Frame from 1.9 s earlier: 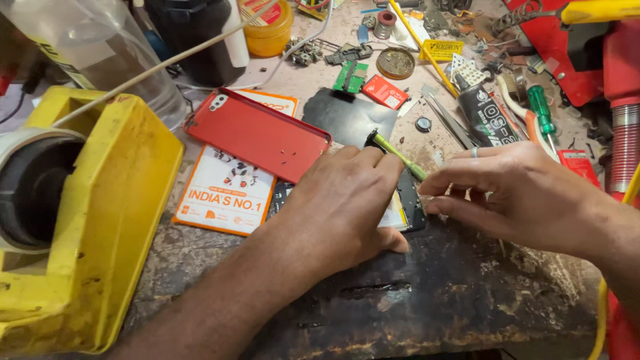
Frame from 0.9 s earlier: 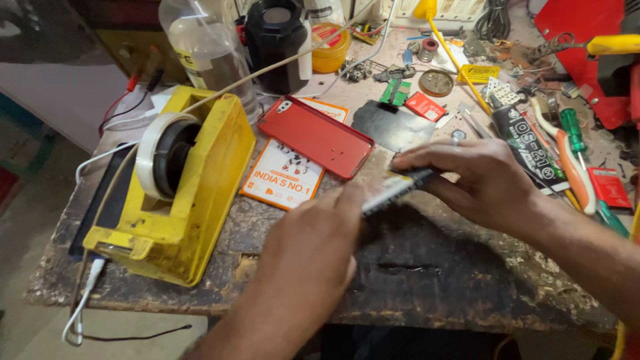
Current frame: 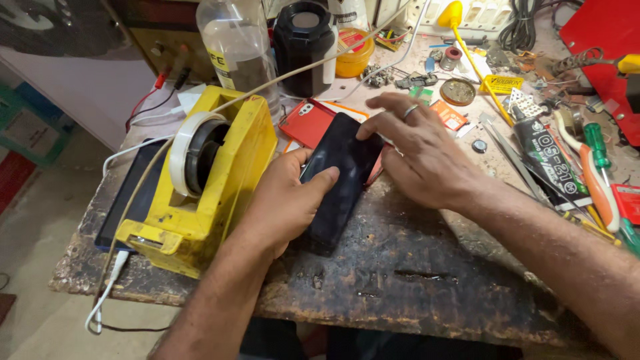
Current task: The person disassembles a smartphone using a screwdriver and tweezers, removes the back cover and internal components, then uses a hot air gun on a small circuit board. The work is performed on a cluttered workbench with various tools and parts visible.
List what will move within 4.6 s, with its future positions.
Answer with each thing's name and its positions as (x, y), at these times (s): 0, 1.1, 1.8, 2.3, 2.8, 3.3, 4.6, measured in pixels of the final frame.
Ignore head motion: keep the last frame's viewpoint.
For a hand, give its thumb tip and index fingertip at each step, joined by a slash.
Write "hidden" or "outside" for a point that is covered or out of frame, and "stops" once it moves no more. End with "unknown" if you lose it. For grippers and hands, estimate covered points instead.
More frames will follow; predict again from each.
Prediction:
opened smartphone: (338, 182) (435, 203) (449, 229) (446, 229) (452, 229) (432, 226) (456, 220)
lime green precision screwdriver: hidden (448, 186) (468, 183) (474, 185) (481, 199) (480, 181) (528, 135)
flat metal pry tool: hidden (546, 244) (546, 244) (546, 244) (546, 244) hidden (536, 169)
left hand: (339, 171)/(342, 164) (385, 236)/(394, 212) (430, 259)/(437, 226) (424, 261)/(437, 230) (443, 269)/(442, 226) (478, 278)/(472, 189) (466, 264)/(468, 182)
right hand: (395, 147)/(371, 124) (493, 131)/(464, 127) (492, 200)/(485, 190) (494, 210)/(492, 198) (563, 213)/(564, 199) (502, 205)/(500, 191) (538, 188)/(538, 160)

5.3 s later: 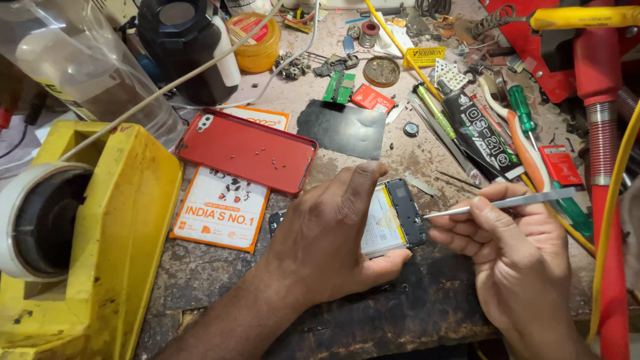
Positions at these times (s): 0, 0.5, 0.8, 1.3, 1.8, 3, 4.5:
opened smartphone: (378, 220) (378, 217) (380, 216) (377, 221) (370, 222) (346, 235) (346, 235)
flat metal pry tool: (502, 204) (499, 202) (494, 202) (481, 201) (491, 208) (528, 203) (433, 193)
black plastic speaker module: (406, 212) (406, 212) (406, 212) (403, 209) (401, 218) (254, 118) (230, 133)
left hand: (399, 254)/(379, 160) (400, 252)/(379, 160) (401, 250)/(381, 164) (401, 256)/(385, 182) (406, 264)/(388, 194) (229, 104)/(205, 86) (310, 153)/(289, 139)
right hand: (486, 200)/(483, 191) (479, 202)/(479, 194) (479, 203)/(476, 193) (463, 204)/(461, 194) (463, 210)/(465, 203) (500, 206)/(495, 187) (439, 224)/(444, 200)

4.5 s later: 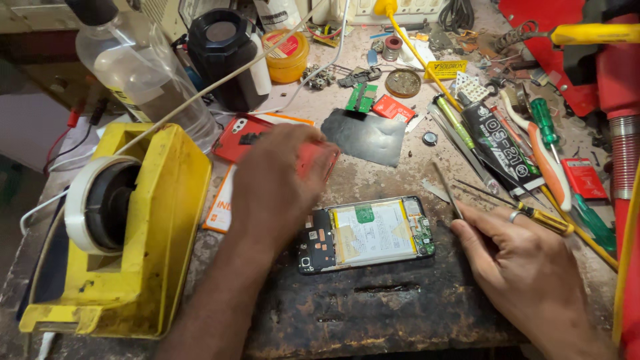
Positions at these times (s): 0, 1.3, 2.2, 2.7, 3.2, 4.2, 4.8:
flat metal pry tool: (451, 198) (459, 204) (457, 209) (458, 208) (462, 209) (456, 203) (442, 184)
left hand: (334, 156)/(315, 143) (423, 234)/(410, 209) (422, 239)/(415, 230) (407, 238)/(405, 235) (431, 234)/(415, 215) (432, 230)/(421, 224) (431, 222)/(415, 203)
right hand: (457, 228)/(462, 205) (429, 266)/(448, 170) (427, 264)/(446, 176) (427, 268)/(444, 179) (430, 261)/(443, 182) (431, 273)/(444, 185) (436, 263)/(441, 198)

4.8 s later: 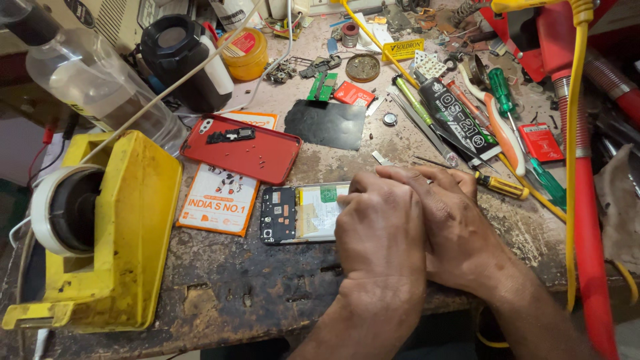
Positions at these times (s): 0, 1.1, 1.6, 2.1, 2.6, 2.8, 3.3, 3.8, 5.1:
opened smartphone: (322, 213) (341, 215) (347, 212) (351, 211) stops
flat metal pry tool: (382, 160) (395, 190) stops
metal tweezers: (424, 128) (443, 134) (479, 97) (484, 249) (428, 278) (427, 278) (411, 274) (407, 278) (441, 290)
yellow and black screwdriver: (485, 179) (446, 176) (460, 202) stops
left hand: (382, 198)/(367, 182) (381, 253)/(353, 180) (381, 259)/(357, 160) (379, 266)/(377, 188) (368, 266)/(378, 181) (368, 267)/(377, 181) (370, 269)/(384, 215) (375, 245)/(384, 217) (375, 278)/(386, 184)
right hand: (387, 236)/(382, 173) (457, 154)/(460, 138) (461, 132)/(479, 101) (433, 236)/(439, 214) (416, 285)/(412, 267) (413, 285)/(406, 268) (399, 300)/(391, 269) (391, 312)/(390, 268) (414, 289)/(403, 249)

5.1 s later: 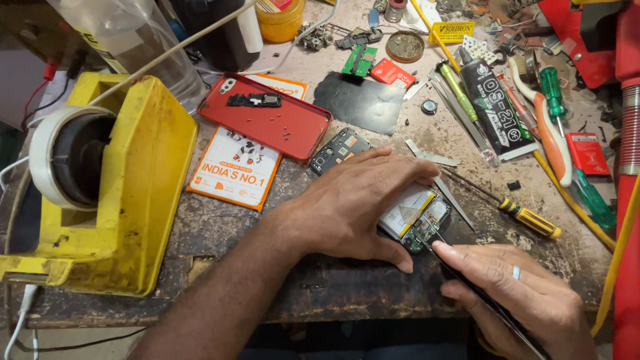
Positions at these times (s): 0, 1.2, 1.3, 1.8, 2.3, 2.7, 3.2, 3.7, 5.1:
opened smartphone: (392, 200) (392, 199) (391, 199) (394, 195) (394, 193) (398, 190) (439, 174) (392, 94) (332, 57)
metal tweezers: (482, 293) (445, 277) (445, 277) (517, 271) (476, 239) (481, 237) (566, 241) (568, 240) (552, 244)
small green charging circuit board: (423, 232) (423, 232) (423, 232) (423, 232) (426, 230) (427, 231) (509, 233) (518, 226) (502, 221)
left hand: (407, 271)/(434, 173) (418, 265)/(439, 174) (418, 265)/(439, 174) (418, 271)/(440, 175) (399, 260)/(433, 160) (394, 249)/(422, 171) (425, 228)/(460, 153) (382, 138)/(397, 86) (395, 102)/(398, 99)
right hand: (445, 288)/(443, 245) (441, 298)/(429, 271) (444, 296)/(434, 268) (460, 263)/(461, 235) (432, 256)/(450, 224) (425, 255)/(451, 231) (487, 244)/(521, 228) (495, 241)/(528, 216) (479, 238)/(512, 213)

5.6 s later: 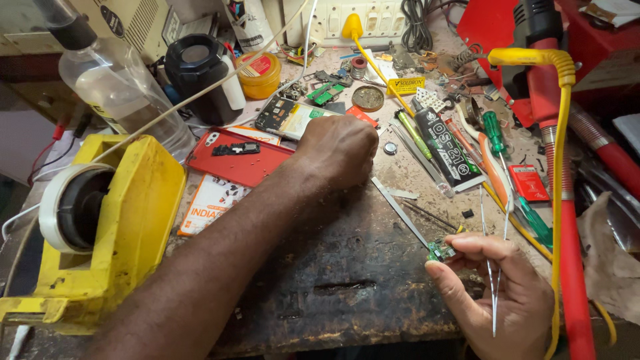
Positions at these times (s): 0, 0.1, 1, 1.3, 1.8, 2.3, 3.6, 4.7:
flat metal pry tool: (400, 212) (400, 212) (399, 199) (403, 180) stops
metal tweezers: (494, 270) (494, 269) (448, 269) (452, 212) (453, 221) (453, 231) (461, 229) (446, 235)
small green charging circuit board: (440, 250) (441, 250) (372, 216) (376, 201) (384, 220) (380, 223) (385, 223) (382, 230)
left hand: (361, 159)/(359, 160) (365, 159)/(364, 162) (368, 230)/(373, 212) (366, 205)/(373, 191) (369, 216)/(385, 211) (365, 216)/(382, 210) (370, 237)/(377, 191) (371, 227)/(380, 203)
right hand: (436, 268)/(459, 243) (437, 267)/(459, 241) (403, 255)/(412, 237) (421, 215)/(424, 198) (418, 225)/(422, 213) (411, 237)/(422, 221) (421, 237)/(437, 220) (407, 242)/(417, 225)

